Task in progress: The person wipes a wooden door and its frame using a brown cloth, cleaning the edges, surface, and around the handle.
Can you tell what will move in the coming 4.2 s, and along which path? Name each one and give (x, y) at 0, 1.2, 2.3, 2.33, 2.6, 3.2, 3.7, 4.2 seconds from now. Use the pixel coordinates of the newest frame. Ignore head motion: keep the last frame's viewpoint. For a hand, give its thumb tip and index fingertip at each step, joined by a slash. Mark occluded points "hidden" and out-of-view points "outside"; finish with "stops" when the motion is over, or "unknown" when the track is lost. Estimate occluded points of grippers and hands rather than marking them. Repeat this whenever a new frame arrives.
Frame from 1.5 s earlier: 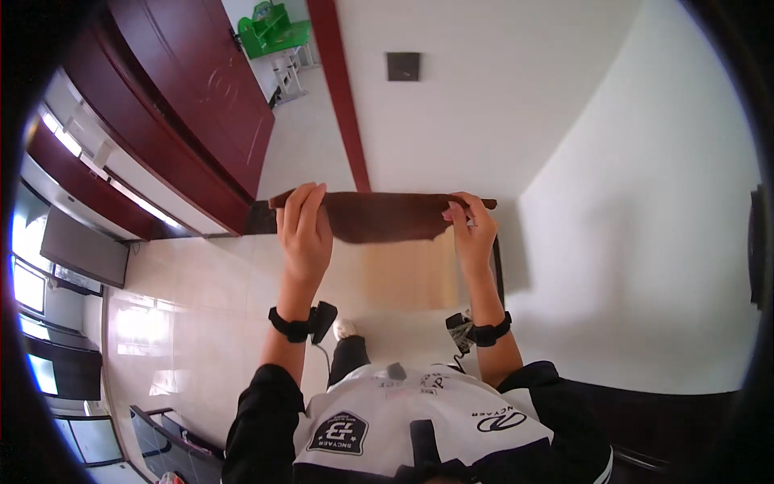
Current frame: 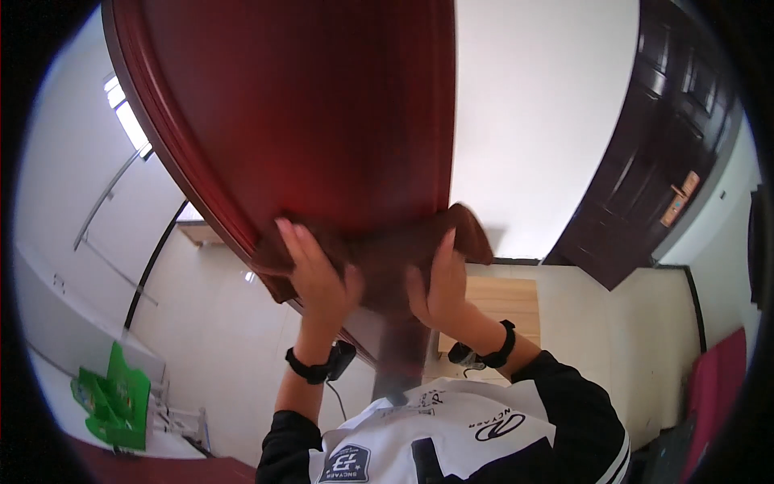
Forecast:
brown cloth: (381, 260) (399, 226) (356, 281) (358, 285) (366, 322) (378, 241) (380, 288) (393, 338)
left hand: (341, 254)/(279, 221) (375, 235)/(330, 191) (337, 290)/(276, 239) (341, 297)/(283, 246) (356, 330)/(307, 308) (348, 266)/(351, 218) (370, 282)/(382, 236) (377, 324)/(387, 271)
right hand: (405, 266)/(438, 218) (401, 245)/(411, 192) (365, 295)/(365, 259) (368, 302)/(369, 267) (363, 331)/(371, 301) (358, 342)/(382, 306) (356, 343)/(365, 329) (399, 362)/(424, 353)

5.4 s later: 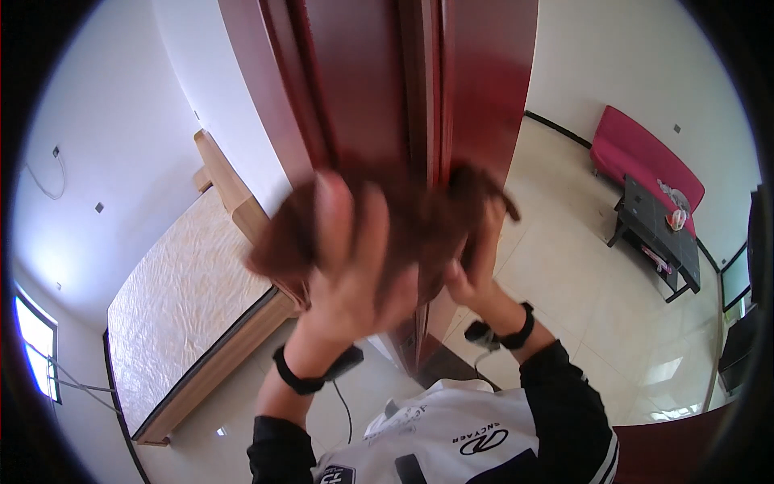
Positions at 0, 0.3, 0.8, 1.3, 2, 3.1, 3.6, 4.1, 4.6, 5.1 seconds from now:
brown cloth: (399, 227) (363, 207) (369, 232) (396, 281) (348, 157) (399, 286) (377, 271) (386, 281) outside hidden
left hand: (400, 270)/(377, 214) (377, 236)/(284, 175) (385, 256)/(311, 217) (398, 303)/(339, 278) (345, 206)/(301, 124) (397, 312)/(374, 287) (394, 284)/(416, 261) (383, 291)/(403, 274) outside unknown
right hand: (438, 275)/(468, 188) (409, 248)/(455, 145) (425, 269)/(447, 175) (425, 302)/(438, 224) (406, 177)/(440, 78) (399, 289)/(425, 248) (405, 268)/(444, 226) (413, 291)/(436, 260) outside unknown

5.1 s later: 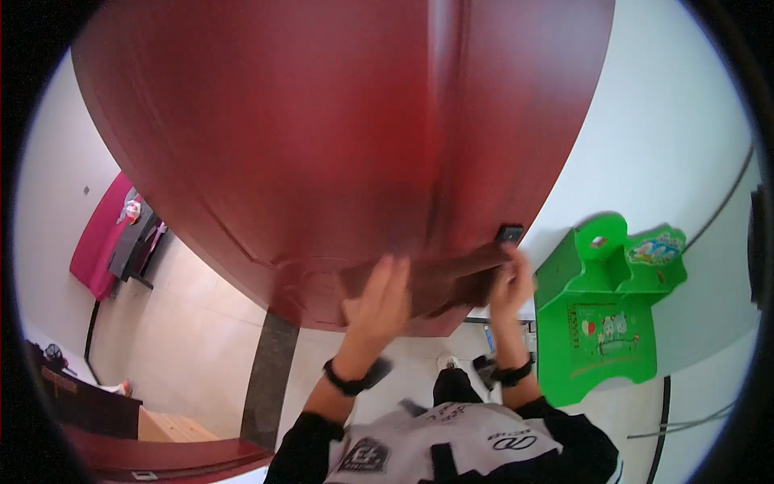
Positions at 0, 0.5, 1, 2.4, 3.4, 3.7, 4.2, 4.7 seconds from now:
brown cloth: (429, 281) (533, 129) (532, 140) outside outside hidden outside hidden
red wooden door: (363, 151) (378, 143) (342, 132) (126, 356) (136, 398) (174, 406) (160, 386) (179, 416)
left hand: (398, 277)/(404, 253) (539, 141)/(515, 99) (538, 152)/(529, 100) unknown
right hand: (508, 256)/(510, 243) (570, 116)/(556, 105) (560, 128)/(552, 116) unknown

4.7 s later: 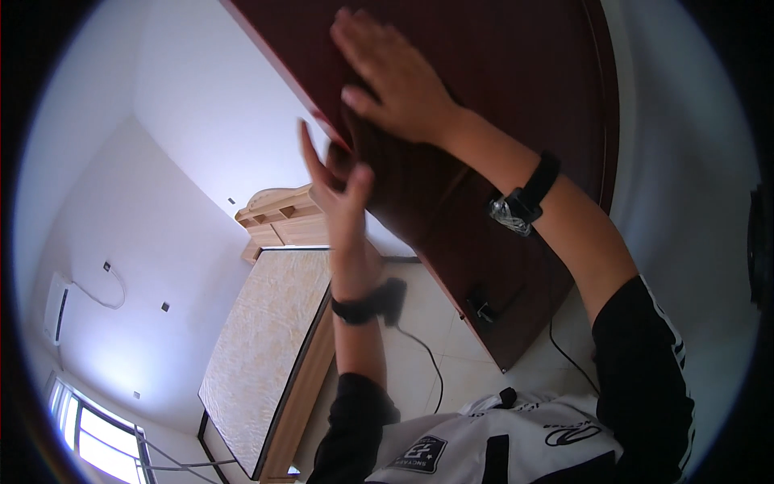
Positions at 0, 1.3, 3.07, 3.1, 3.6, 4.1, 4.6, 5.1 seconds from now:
brown cloth: (405, 163) (422, 213) (382, 158) (377, 142) (394, 146) (419, 192) (454, 257) (466, 275)
red wooden door: (484, 157) (456, 106) (487, 128) (487, 125) (501, 138) (504, 164) (504, 162) (492, 138)
left hand: (371, 161)/(309, 124) (397, 196)/(386, 189) (346, 115)/(293, 105) (339, 95)/(284, 87) (350, 99)/(319, 97) (384, 159)/(369, 154) (429, 233)/(416, 226) (454, 259)/(432, 251)
right hand: (346, 95)/(341, 31) (430, 168)/(442, 130) (339, 119)/(321, 69) (339, 93)/(328, 41) (380, 82)/(402, 33) (418, 148)/(436, 104) (458, 226)/(479, 188) (475, 257)/(498, 240)

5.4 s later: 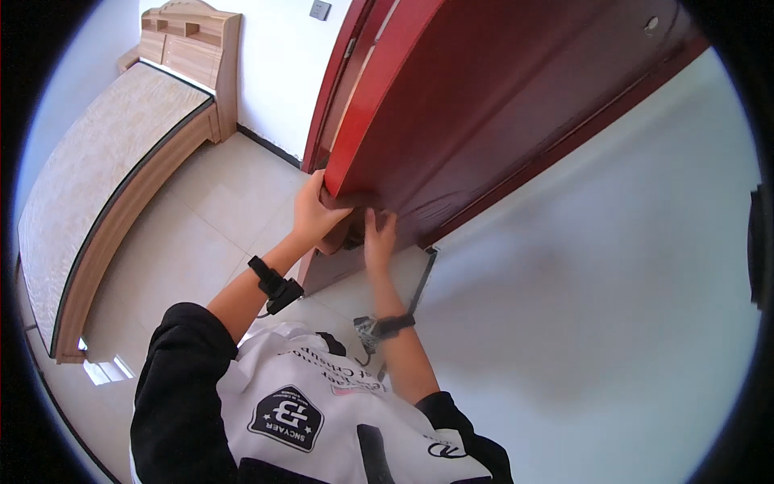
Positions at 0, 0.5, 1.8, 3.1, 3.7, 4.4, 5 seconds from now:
brown cloth: (351, 224) (368, 225) (409, 253) (419, 287) (379, 249) (397, 264) (462, 311)
red wooden door: (484, 109) (491, 112) (533, 188) (507, 247) (473, 184) (490, 217) (562, 237)
left hand: (353, 201)/(338, 177) (358, 219)/(344, 174) (451, 266)/(462, 172) (451, 281)/(460, 230) (370, 239)/(386, 223) (397, 254)/(411, 241) (499, 266)/(506, 276)
right hand: (370, 208)/(378, 210) (395, 214)/(402, 210) (454, 237)/(471, 225) unknown

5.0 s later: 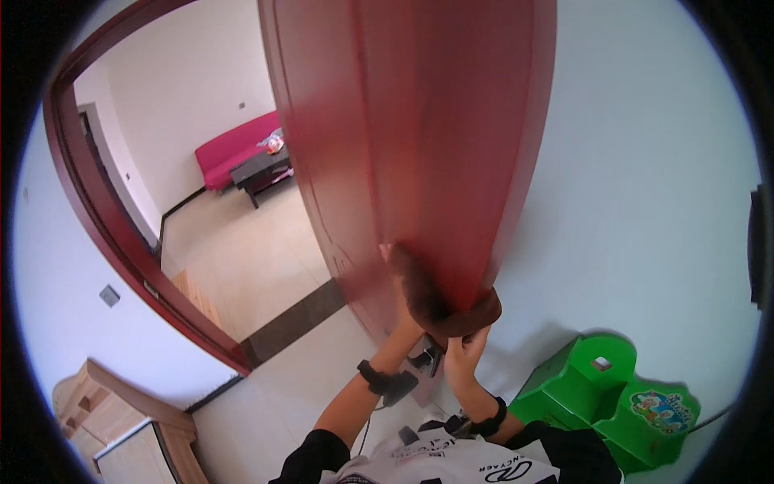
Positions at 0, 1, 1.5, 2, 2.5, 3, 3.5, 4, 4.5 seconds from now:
brown cloth: (445, 315) (502, 261) (509, 178) (437, 75) (420, 66) (411, 65) (370, 47) (332, 23) (354, 73)
red wooden door: (411, 169) (456, 148) (443, 140) (405, 131) stops
left hand: (413, 260)/(428, 249) (506, 237)/(470, 208) (496, 146)/(476, 109) (429, 68)/(413, 39) (417, 69)/(414, 43) (405, 66)/(405, 42) (366, 48)/(359, 25) (317, 27)/(304, 6) (351, 64)/(337, 40)
right hand: (455, 321)/(481, 298) (518, 266)/(533, 249) (527, 207)/(561, 185) (456, 72)/(449, 33) (434, 64)/(418, 29) unknown

